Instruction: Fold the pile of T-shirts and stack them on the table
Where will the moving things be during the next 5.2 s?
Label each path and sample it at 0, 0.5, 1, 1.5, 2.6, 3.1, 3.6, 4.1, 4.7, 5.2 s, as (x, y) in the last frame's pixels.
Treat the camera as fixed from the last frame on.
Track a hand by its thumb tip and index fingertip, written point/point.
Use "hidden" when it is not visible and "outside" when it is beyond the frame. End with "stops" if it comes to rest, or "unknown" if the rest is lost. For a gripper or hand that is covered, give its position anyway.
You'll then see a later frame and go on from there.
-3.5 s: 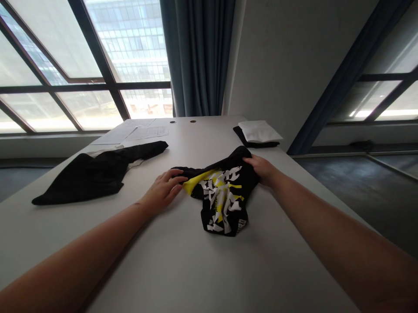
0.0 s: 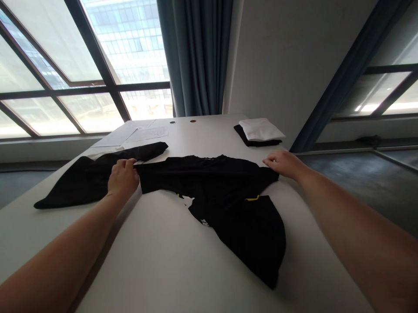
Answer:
black T-shirt with yellow and white print: (222, 193) (220, 196) (218, 193) (221, 200) (220, 200) (220, 201) (219, 201) (222, 203) (219, 193) (221, 198)
left hand: (136, 169)/(137, 162) (182, 195)/(185, 195) (165, 189)/(170, 198) (172, 187)/(168, 176) (153, 194)/(156, 185) (153, 180)/(154, 177) (152, 183)/(152, 177) (177, 172)/(177, 165) (178, 160)/(179, 157) (196, 225)/(201, 219)
right hand: (261, 161)/(270, 166) (230, 185)/(231, 184) (246, 172)/(238, 171) (246, 173)/(243, 171) (241, 170)/(241, 160) (243, 170)/(242, 161) (251, 165)/(253, 159) (237, 167)/(237, 159) (240, 161)/(236, 155) (255, 217)/(253, 210)

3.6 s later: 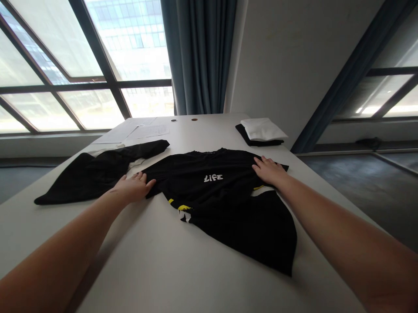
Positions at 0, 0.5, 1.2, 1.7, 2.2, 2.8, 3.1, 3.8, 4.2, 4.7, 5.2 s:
black T-shirt with yellow and white print: (221, 200) (223, 202) (221, 192) (223, 197) (215, 221) stops
left hand: (153, 181)/(153, 174) (179, 170)/(179, 163) (180, 158)/(181, 155) (198, 222)/(204, 217) unknown
right hand: (253, 164)/(256, 158) (239, 166)/(239, 158) (243, 160)/(239, 154) (258, 217)/(256, 210) (273, 241)/(296, 241) (254, 219)/(261, 219) (253, 210)/(257, 215) (264, 176)/(261, 173) (241, 209)/(235, 189) (237, 210)/(233, 191) (234, 209)/(231, 189)

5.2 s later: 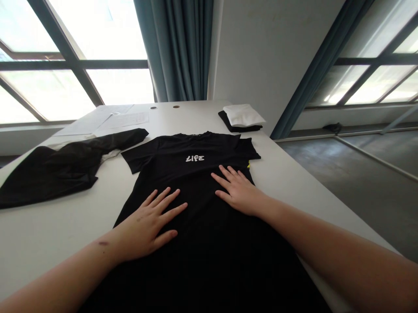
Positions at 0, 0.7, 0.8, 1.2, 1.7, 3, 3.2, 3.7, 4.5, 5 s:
black T-shirt with yellow and white print: (197, 207) (199, 206) (197, 206) (196, 207) (195, 206) (198, 204) (197, 203) (197, 204) (199, 197) (198, 197)
left hand: (175, 230)/(188, 205) (181, 237)/(194, 211) (170, 211)/(177, 190) (158, 202)/(157, 183) (138, 168)/(137, 163) (163, 166)/(175, 149) (153, 169)/(165, 154) (142, 169)/(157, 156) (169, 142)/(161, 139) (170, 140)/(162, 136)
right hand: (215, 193)/(212, 175) (214, 196)/(209, 176) (217, 190)/(214, 171) (219, 190)/(215, 172) (249, 156)/(247, 154) (252, 155)/(252, 156) (251, 155)/(252, 157) (252, 155)/(251, 157) (251, 155)/(251, 157) (253, 148)/(256, 151)

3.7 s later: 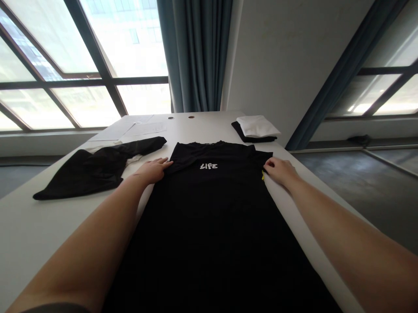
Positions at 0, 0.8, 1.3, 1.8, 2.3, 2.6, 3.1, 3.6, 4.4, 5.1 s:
black T-shirt with yellow and white print: (209, 210) (211, 203) (210, 204) (209, 204) (208, 205) (208, 203) (210, 202) (210, 203) (210, 201) (204, 205)
left hand: (160, 173)/(173, 161) (184, 149)/(177, 146) (185, 148)/(178, 144) (184, 148)/(176, 143) (184, 147)/(176, 143) (184, 147)/(177, 144) (185, 147)/(177, 144) (185, 147)/(177, 144) (187, 147)/(181, 143) (174, 188)/(173, 175)
right hand: (266, 166)/(265, 167) (265, 165)/(265, 167) (267, 159)/(271, 162) (264, 161)/(271, 156) (265, 156)/(268, 155) (269, 148)/(269, 144) (226, 155)/(226, 144) (222, 159)/(226, 154) (224, 149)/(227, 142) (222, 177)/(219, 165)

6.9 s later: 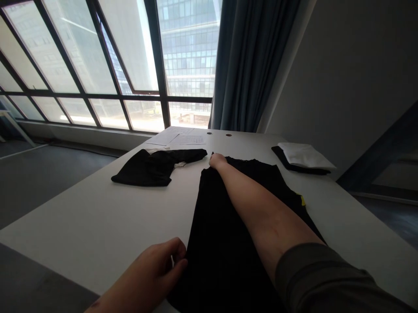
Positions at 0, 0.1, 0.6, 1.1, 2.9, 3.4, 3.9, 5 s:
black T-shirt with yellow and white print: (225, 226) (229, 227) (259, 229) (263, 231) (263, 227) (251, 224) (252, 221) (261, 215)
left hand: (181, 263)/(178, 268) (189, 267)/(186, 271) (262, 294)/(256, 293) (258, 246)/(259, 220) outside outside (251, 286)/(259, 286) (217, 260)/(237, 266)
right hand: (207, 162)/(209, 160) (216, 159)/(216, 161) (239, 173)/(239, 170) (243, 174)/(243, 173) (270, 160)/(261, 157) (246, 174)/(244, 168) (263, 181)/(255, 176) (316, 291)/(292, 279)

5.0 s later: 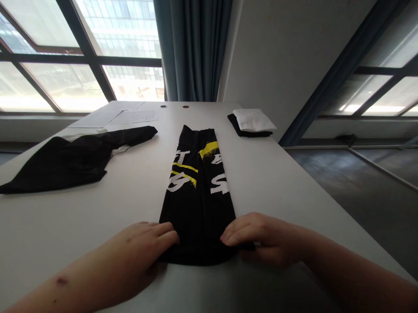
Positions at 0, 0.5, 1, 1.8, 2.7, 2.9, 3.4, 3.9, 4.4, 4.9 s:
black T-shirt with yellow and white print: (199, 193) (196, 194) (196, 200) (199, 206) (200, 218) (200, 220) (200, 221) (199, 218) (198, 215) (197, 214)
left hand: (149, 257)/(174, 254) (145, 261)/(173, 267) (162, 276)/(183, 278) (165, 211)/(169, 209) (172, 220)/(175, 208) (177, 188)/(182, 184) (179, 147)/(176, 145) (169, 143)/(169, 143) (201, 182)/(200, 169) (192, 198)/(204, 189)
right hand: (240, 258)/(219, 254) (225, 255)/(197, 252) (243, 283)/(207, 275) (233, 215)/(232, 208) (224, 241)/(210, 219) (214, 197)/(202, 191) (199, 149)/(198, 143) (207, 139)/(206, 137) (195, 154)/(192, 146) (195, 154)/(193, 146)

